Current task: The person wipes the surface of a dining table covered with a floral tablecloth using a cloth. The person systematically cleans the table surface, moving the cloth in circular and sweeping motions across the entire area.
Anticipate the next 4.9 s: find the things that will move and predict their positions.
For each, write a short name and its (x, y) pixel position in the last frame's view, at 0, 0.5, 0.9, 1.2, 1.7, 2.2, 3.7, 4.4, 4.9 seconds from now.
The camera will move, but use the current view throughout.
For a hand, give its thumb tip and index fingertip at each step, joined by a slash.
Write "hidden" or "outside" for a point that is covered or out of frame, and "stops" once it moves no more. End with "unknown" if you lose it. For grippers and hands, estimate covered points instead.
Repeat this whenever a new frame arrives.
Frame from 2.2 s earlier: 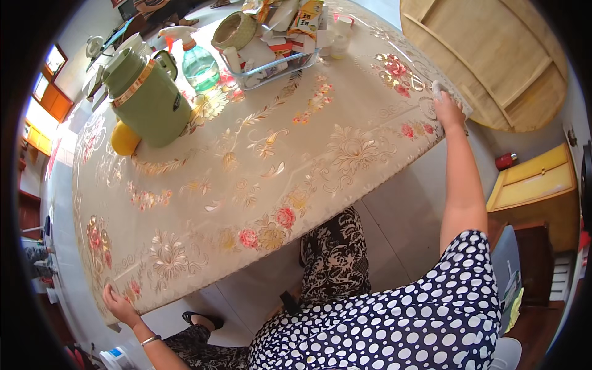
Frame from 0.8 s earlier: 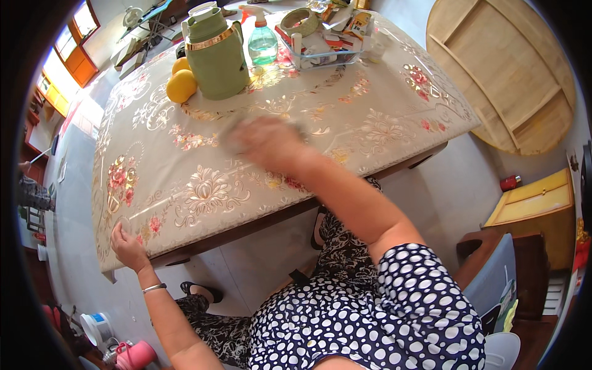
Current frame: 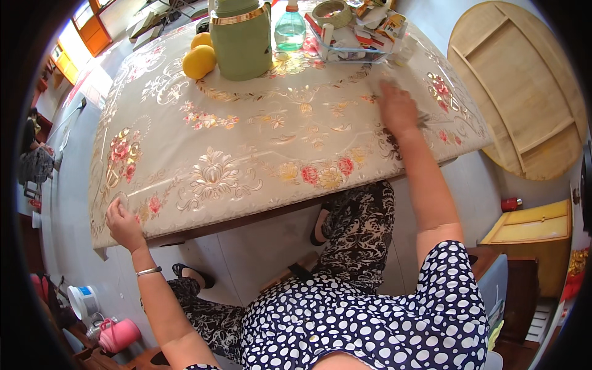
grey wiping cloth: (393, 100) (190, 142) (229, 108) (393, 93) (418, 118) (262, 175) (391, 109) (164, 197) (308, 94)
right hand: (381, 100)/(383, 85) (182, 162)/(170, 147) (230, 122)/(221, 107) (388, 97)/(390, 85) (416, 129)/(420, 114) (259, 195)/(243, 176) (381, 116)/(382, 100) (157, 225)/(143, 209) (298, 108)/(290, 93)

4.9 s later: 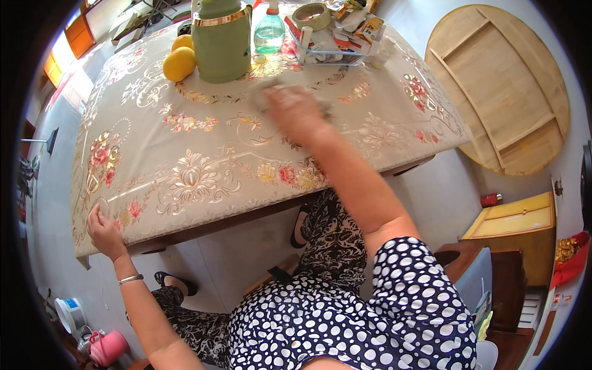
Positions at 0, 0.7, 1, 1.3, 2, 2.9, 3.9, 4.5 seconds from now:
grey wiping cloth: (285, 97) (423, 125) (394, 133) (318, 159) (186, 212) (425, 149) (379, 161) (207, 211)
right hand: (275, 111)/(268, 96) (417, 130)/(423, 119) (389, 143)/(394, 127) (320, 178)/(315, 154) (187, 248)/(166, 238) (431, 157)/(427, 140) (393, 171)/(384, 152) (213, 219)/(194, 205)

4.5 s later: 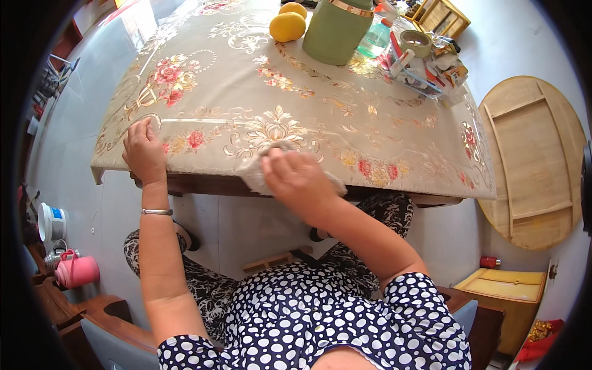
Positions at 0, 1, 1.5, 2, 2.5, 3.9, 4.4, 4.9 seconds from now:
grey wiping cloth: (278, 170) (383, 183) (453, 175) (372, 143) (203, 149) (375, 126) (248, 142) (412, 136)
right hand: (279, 181)/(268, 159) (387, 198)/(388, 172) (450, 163)/(460, 158) (370, 150)/(377, 122) (206, 162)/(199, 131) (364, 138)/(369, 110) (248, 163)/(228, 140) (414, 146)/(414, 126)

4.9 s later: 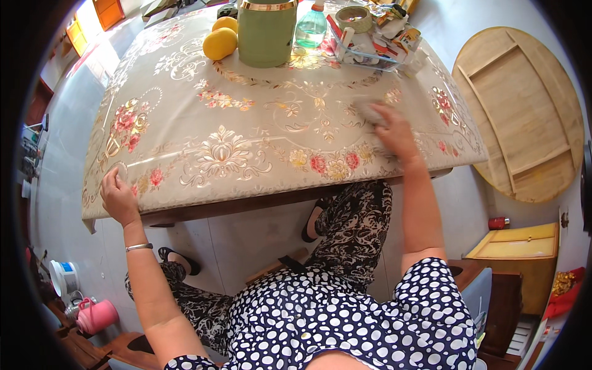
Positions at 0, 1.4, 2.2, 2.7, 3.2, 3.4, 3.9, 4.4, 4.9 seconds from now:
grey wiping cloth: (375, 117) (235, 128) (442, 131) (392, 111) (226, 123) (172, 154) (246, 160) (437, 134) (391, 105)
right hand: (379, 127)/(374, 106) (234, 143)/(222, 119) (440, 131)/(445, 120) (388, 116)/(390, 99) (224, 138)/(213, 114) (170, 169)/(158, 153) (255, 171)/(234, 159) (435, 133)/(439, 120) (386, 103)/(388, 88)

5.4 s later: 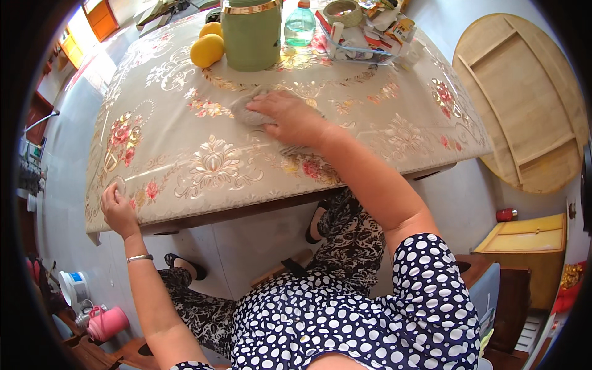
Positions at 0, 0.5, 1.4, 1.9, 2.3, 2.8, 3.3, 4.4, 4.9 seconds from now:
grey wiping cloth: (264, 113) (399, 89) (463, 135) (398, 136) (244, 170) (174, 184) (404, 111) (197, 121) (230, 123)
right hand: (270, 124)/(254, 104) (401, 93)/(399, 77) (461, 136)/(466, 128) (401, 149)/(400, 127) (249, 190)/(231, 166) (184, 201)/(164, 186) (406, 119)/(407, 102) (193, 132)/(186, 114) (238, 141)/(222, 119)

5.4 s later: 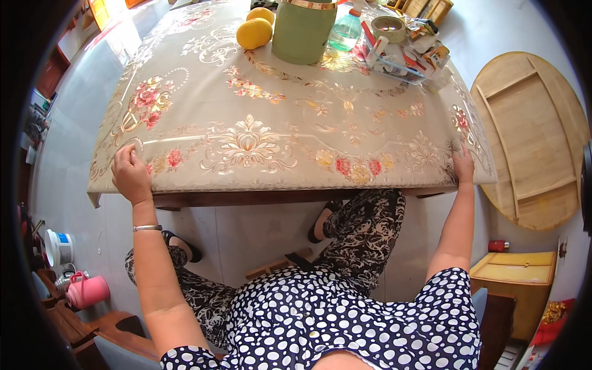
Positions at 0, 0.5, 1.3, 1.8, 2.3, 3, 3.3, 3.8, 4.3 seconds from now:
grey wiping cloth: (457, 153) (370, 146) (276, 150) (447, 142) (475, 155) (417, 108) (326, 133) (431, 111) (483, 168)
left hand: (132, 152)/(132, 146) (132, 152)/(132, 146) (127, 153)/(127, 147) (118, 156)/(119, 150) (112, 160)/(113, 154) (122, 157)/(122, 149) (122, 157)/(123, 150) (116, 160)/(117, 153) (112, 160)/(113, 153)
right hand: (453, 150)/(458, 140) (372, 159)/(371, 135) (271, 171)/(260, 143) (446, 149)/(450, 136) (474, 155)/(479, 150) (418, 114)/(420, 101) (328, 142)/(320, 116) (432, 117)/(434, 105) (481, 164)/(488, 164)

